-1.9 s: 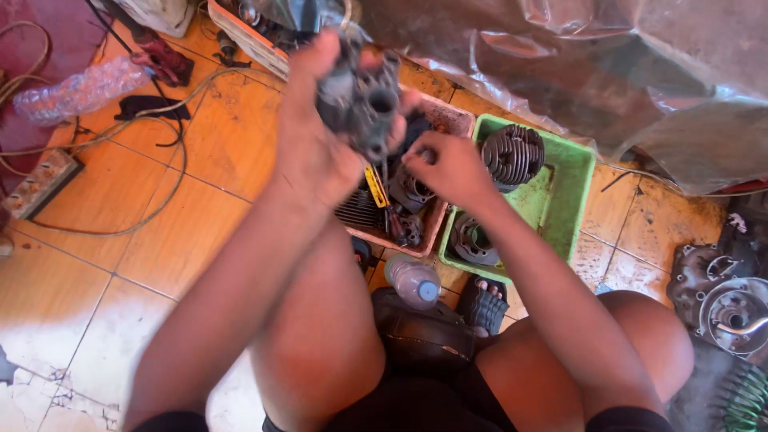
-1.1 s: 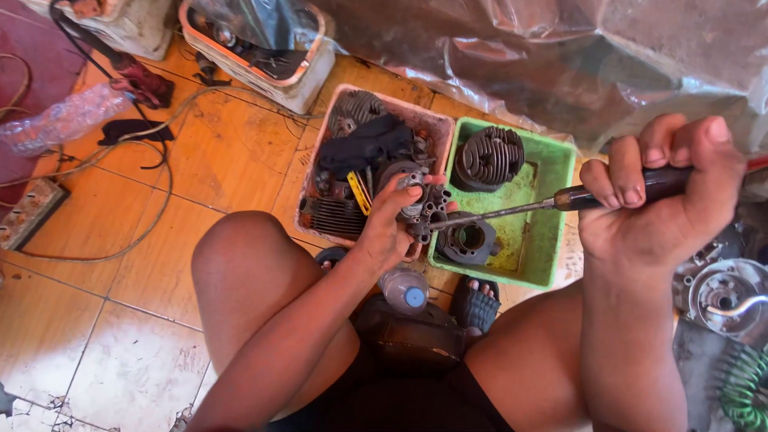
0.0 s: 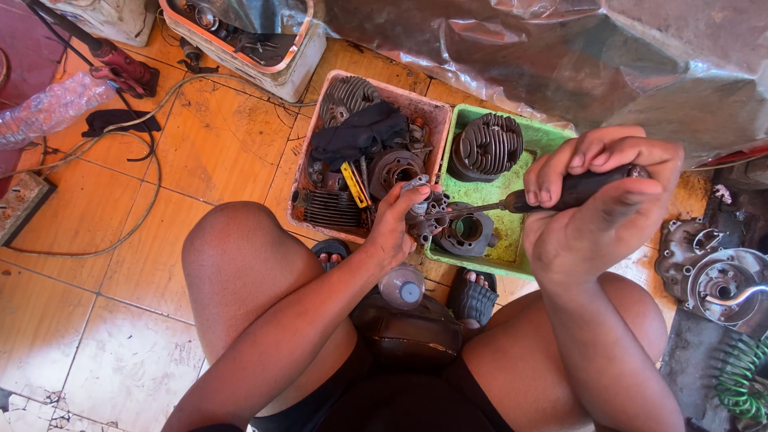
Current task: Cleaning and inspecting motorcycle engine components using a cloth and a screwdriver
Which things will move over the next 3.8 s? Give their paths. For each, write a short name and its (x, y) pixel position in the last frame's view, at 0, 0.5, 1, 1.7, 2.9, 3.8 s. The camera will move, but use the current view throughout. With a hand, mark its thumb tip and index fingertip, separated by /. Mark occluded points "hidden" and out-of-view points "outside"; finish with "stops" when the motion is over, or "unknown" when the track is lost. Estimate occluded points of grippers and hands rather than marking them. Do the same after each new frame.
grey metal carburetor body: (426, 210) (430, 212) (433, 210) (423, 212) (393, 208) (379, 210)
black-handled screwdriver: (528, 200) (539, 196) (540, 196) (509, 202) (487, 198) (478, 202)
left hand: (426, 188)/(429, 186) (425, 186)/(431, 183) (433, 192)/(436, 186) (422, 190)/(426, 188) (401, 189)/(395, 192) (391, 188)/(383, 190)
right hand: (649, 186)/(611, 164) (655, 191)/(675, 145) (649, 181)/(682, 142) (568, 188)/(610, 159) (532, 211)/(518, 183) (516, 226)/(510, 186)

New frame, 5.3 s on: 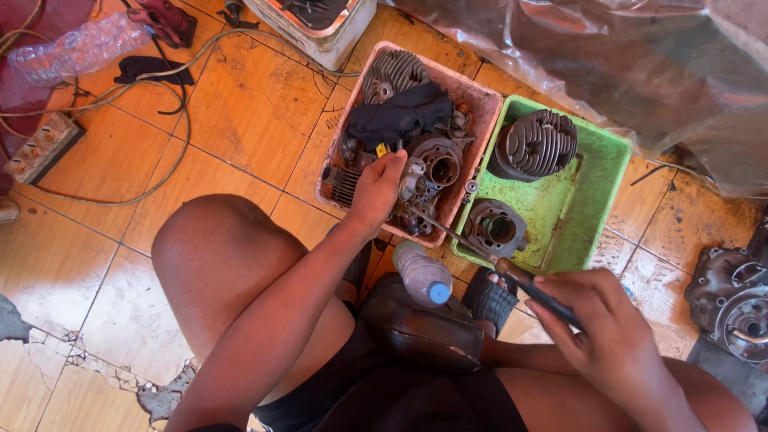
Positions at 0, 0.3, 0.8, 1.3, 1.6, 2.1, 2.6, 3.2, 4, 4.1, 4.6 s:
grey metal carburetor body: (414, 192) (416, 196) (420, 195) (374, 112) (352, 139) (401, 136) (403, 146) (417, 152) (420, 143) (432, 160) (435, 212)
black-handled screwdriver: (504, 268) (508, 251) (521, 245) (551, 203) (476, 177) (580, 174) (542, 174) (542, 186) (628, 192) (635, 193) (565, 238)
left hand: (402, 152)/(396, 179) (407, 160)/(417, 178) (414, 157)/(414, 180) (358, 42)/(388, 75) (325, 99)/(361, 110) (389, 83)/(414, 103) (400, 100)/(414, 110) (423, 106)/(433, 125) (428, 83)/(442, 117) (429, 105)/(450, 140) (428, 177)/(449, 200)
right hand: (536, 310)/(544, 283) (568, 258)/(565, 280) (587, 264)/(604, 257) (641, 286)/(700, 220) (550, 218)/(577, 155) (672, 208)/(751, 145) (623, 180)/(652, 169) (612, 224)/(644, 170) (764, 258)/outside outside (624, 248)/(676, 194)

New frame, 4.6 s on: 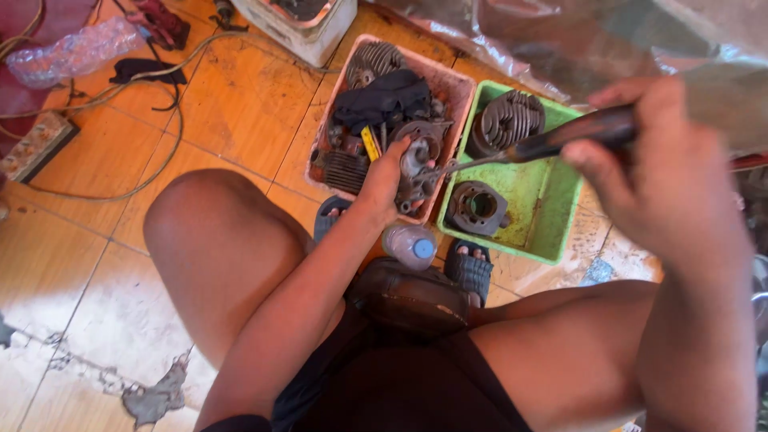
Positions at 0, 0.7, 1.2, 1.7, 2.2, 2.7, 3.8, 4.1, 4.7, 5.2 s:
black-handled screwdriver: (522, 151) (514, 142) (508, 144) (512, 135) (513, 145) (522, 145) (506, 143) (501, 144) (499, 136) (504, 137)
left hand: (406, 138)/(426, 159) (413, 142)/(424, 152) (413, 140)/(422, 149) (413, 141)/(424, 151) (415, 145)/(424, 150) (413, 146)/(432, 163) (400, 146)/(410, 152) (396, 144)/(406, 154) (401, 139)/(403, 157) (404, 142)/(412, 157)
right hand: (570, 146)/(608, 98) (554, 159)/(577, 121) (539, 156)/(576, 145) (545, 183)/(545, 143) (533, 179)/(572, 152) (531, 191)/(526, 163) (528, 156)/(564, 138) (530, 185)/(523, 157) (526, 175)/(517, 147) (526, 179)/(518, 152)

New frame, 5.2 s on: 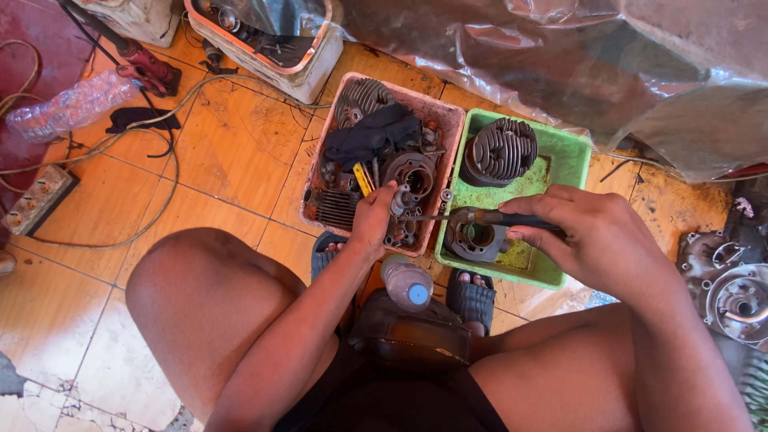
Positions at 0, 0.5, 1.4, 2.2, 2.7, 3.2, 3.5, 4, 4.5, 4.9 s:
grey metal carburetor body: (402, 214) (401, 215) (400, 208) (356, 176) (372, 176) (385, 188) (393, 193) (385, 202) (390, 229) (397, 241)
black-handled screwdriver: (478, 217) (487, 216) (500, 223) (519, 180) (442, 165) (386, 154) stops
small metal bracket with spring-loaded pin: hidden hidden hidden hidden hidden hidden hidden (441, 197) (439, 227) (432, 248)
left hand: (393, 182)/(402, 196) (389, 185)/(396, 198) (405, 167)/(402, 184) (320, 149)/(354, 146) (344, 150)/(372, 147) (362, 158)/(387, 158) (377, 159)/(402, 164) (343, 158)/(411, 176) (372, 174)/(423, 211) (391, 187)/(431, 228)
right hand: (511, 236)/(502, 208) (520, 218)/(512, 210) (550, 263)/(534, 231) (526, 167)/(511, 178) (387, 223)/(386, 220) (442, 211)/(450, 203) (442, 211)/(448, 204) (444, 199)/(449, 195) (454, 242)/(453, 222) (446, 263)/(444, 254)

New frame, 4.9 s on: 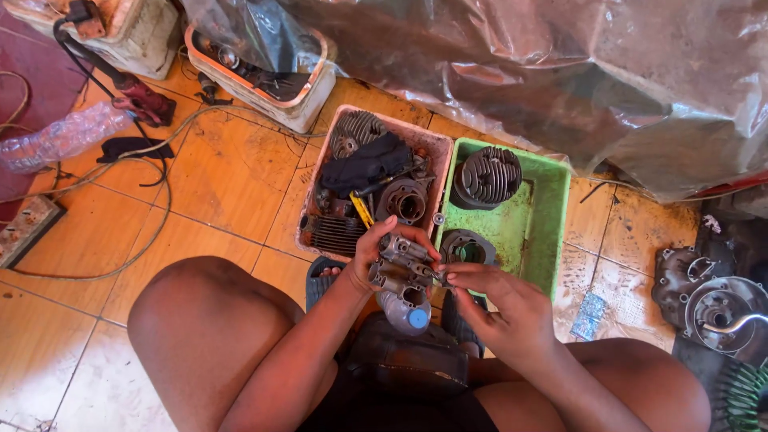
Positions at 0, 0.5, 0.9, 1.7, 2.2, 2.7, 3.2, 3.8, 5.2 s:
grey metal carburetor body: (403, 269) (420, 273) (422, 273) (423, 265) (424, 269) (435, 268) (447, 293) (461, 295) (455, 311)
small metal bracket with spring-loaded pin: (440, 276) (458, 278) (468, 272) (467, 262) (466, 263) (493, 256) (498, 272) (520, 289) (491, 309)
left hand: (396, 217)/(435, 256) (418, 223)/(452, 260) (424, 224)/(452, 254) (430, 226)/(457, 258) (434, 222)/(454, 254) (432, 225)/(456, 243) (466, 293)/(466, 271) (475, 301)/(483, 256) (458, 286)/(467, 279)
right hand: (454, 291)/(452, 282) (476, 304)/(464, 287) (485, 280)/(479, 284) (485, 267)/(478, 269) (484, 272)/(477, 273) (511, 259)/(491, 263) (507, 266)/(495, 287) (525, 310)/(518, 285) (492, 329)/(495, 306)

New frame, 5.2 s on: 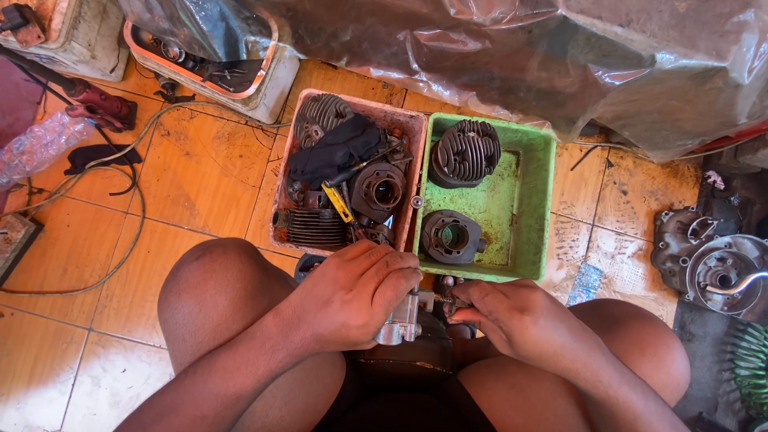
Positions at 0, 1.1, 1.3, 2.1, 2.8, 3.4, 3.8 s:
grey metal carburetor body: (401, 312) (401, 320) (400, 324) (396, 326) (390, 327) (390, 305) (406, 306)
small metal bracket with spring-loaded pin: (451, 301) (451, 313) (452, 319) (445, 321) (454, 326) (463, 314) (478, 308)
left hand: (403, 285)/(414, 276) (402, 288)/(413, 281) (396, 299)/(412, 289) (386, 300)/(404, 291) (396, 304)/(404, 292) (396, 333)/(413, 276) (435, 335)/(424, 267)
right hand: (454, 322)/(455, 298) (462, 322)/(470, 316) (461, 321)/(470, 320) (450, 325)/(455, 318) (456, 332)/(453, 320) (463, 336)/(465, 310) (479, 333)/(487, 298)

